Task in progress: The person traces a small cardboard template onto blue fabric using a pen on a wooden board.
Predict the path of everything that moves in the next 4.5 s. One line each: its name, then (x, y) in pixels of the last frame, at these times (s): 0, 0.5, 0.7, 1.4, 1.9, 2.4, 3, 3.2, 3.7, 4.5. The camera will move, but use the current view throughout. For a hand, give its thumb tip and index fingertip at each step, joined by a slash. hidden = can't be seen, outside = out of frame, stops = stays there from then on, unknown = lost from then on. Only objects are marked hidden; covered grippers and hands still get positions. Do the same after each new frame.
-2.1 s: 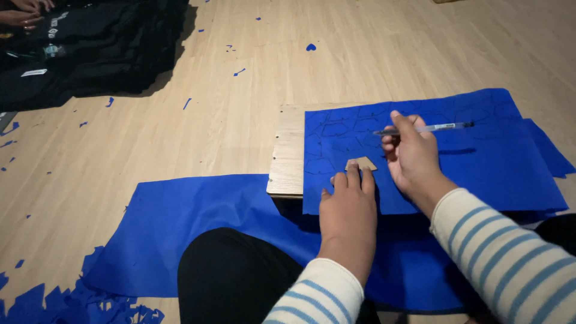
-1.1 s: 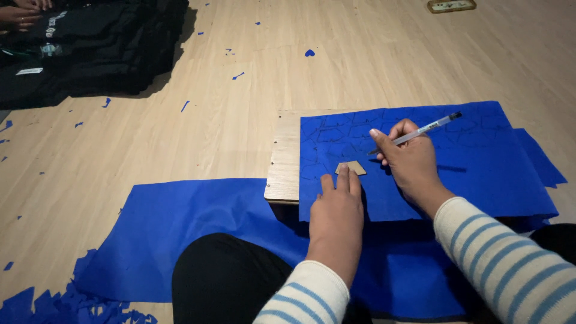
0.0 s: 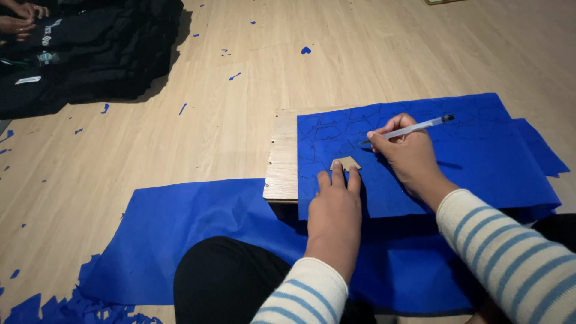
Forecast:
clear pen with black ends: (407, 131) (406, 127) (400, 128) (398, 132) (396, 132) (398, 134) (387, 140) (399, 139) stops
left hand: (338, 218)/(350, 170) (340, 212)/(353, 169) (339, 210)/(352, 169) (340, 212)/(352, 170) (341, 209)/(351, 170) (348, 200)/(352, 168) stops
right hand: (371, 135)/(384, 131) (372, 138)/(382, 129) (367, 141)/(375, 132) (368, 141)/(373, 138) (367, 142)/(372, 139) (372, 147)/(375, 144) (362, 150)/(370, 148) (371, 149)/(376, 147) stops

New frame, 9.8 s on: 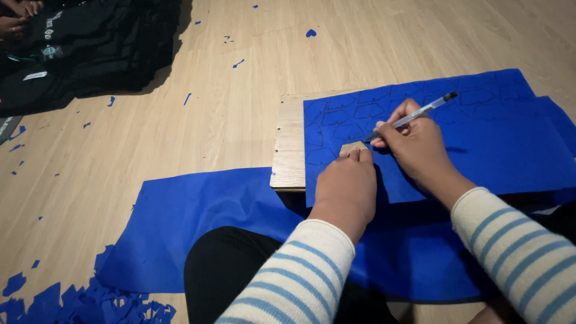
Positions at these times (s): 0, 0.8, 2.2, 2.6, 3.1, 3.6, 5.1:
clear pen with black ends: (409, 118) (413, 117) (390, 110) (389, 110) (386, 110) stops
right hand: (377, 124)/(383, 126) (387, 131)/(391, 131) (366, 123)/(370, 121) (365, 123)/(369, 125) (361, 123)/(365, 123) stops

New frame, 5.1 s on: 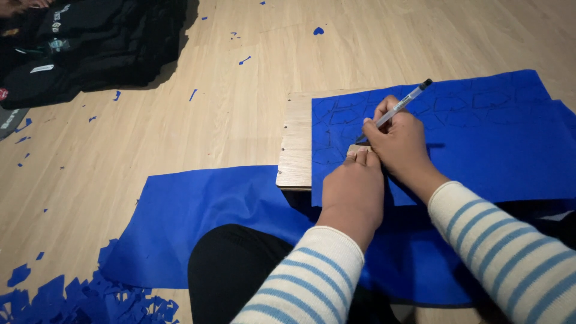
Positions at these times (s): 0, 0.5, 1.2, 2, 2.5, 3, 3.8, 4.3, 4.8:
clear pen with black ends: (393, 112) (397, 111) (404, 110) (407, 108) (408, 108) (388, 115) (384, 108) (380, 109) (385, 109)
right hand: (368, 123)/(377, 125) (372, 123)/(380, 125) (383, 120)/(389, 123) (387, 120)/(392, 124) (387, 120)/(394, 123) (362, 126)/(372, 128) (351, 127)/(361, 122) (351, 126)/(358, 124) (355, 123)/(362, 124)

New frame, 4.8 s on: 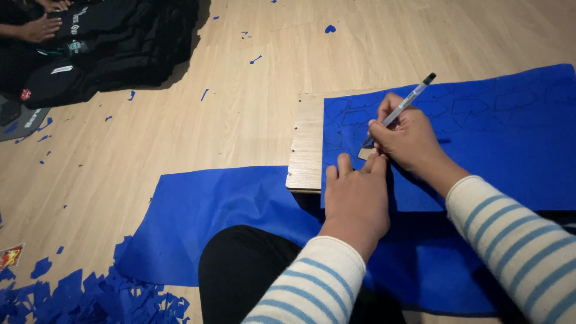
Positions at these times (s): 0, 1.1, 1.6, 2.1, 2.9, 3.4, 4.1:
clear pen with black ends: (399, 111) (400, 110) (395, 114) (395, 113) (438, 104) (429, 121) (423, 125)
left hand: (369, 208)/(380, 169) (366, 209)/(379, 173) (365, 209)/(379, 169) (367, 209)/(379, 171) (368, 207)/(377, 164) (369, 198)/(372, 154) (362, 192)/(367, 148)
right hand: (368, 125)/(375, 126) (369, 124)/(374, 127) (366, 129)/(371, 129) (366, 128)/(372, 129) (402, 105)/(410, 112) (397, 130)/(402, 134) (390, 134)/(397, 140)

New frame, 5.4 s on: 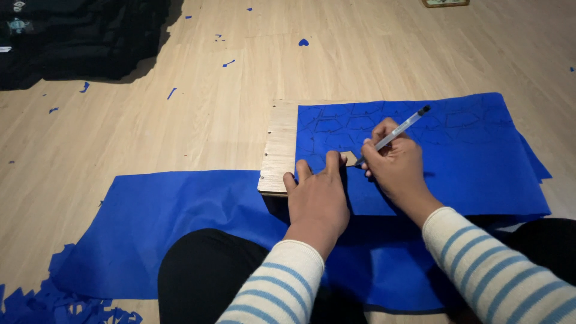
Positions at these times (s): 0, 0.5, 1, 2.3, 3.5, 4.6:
clear pen with black ends: (392, 137) (390, 137) (395, 137) (394, 138) (392, 136) (407, 131)
right hand: (365, 143)/(368, 148) (363, 143)/(368, 150) (371, 142)/(374, 150) (366, 143)/(372, 152) (363, 143)/(368, 148) (377, 135)/(382, 139)

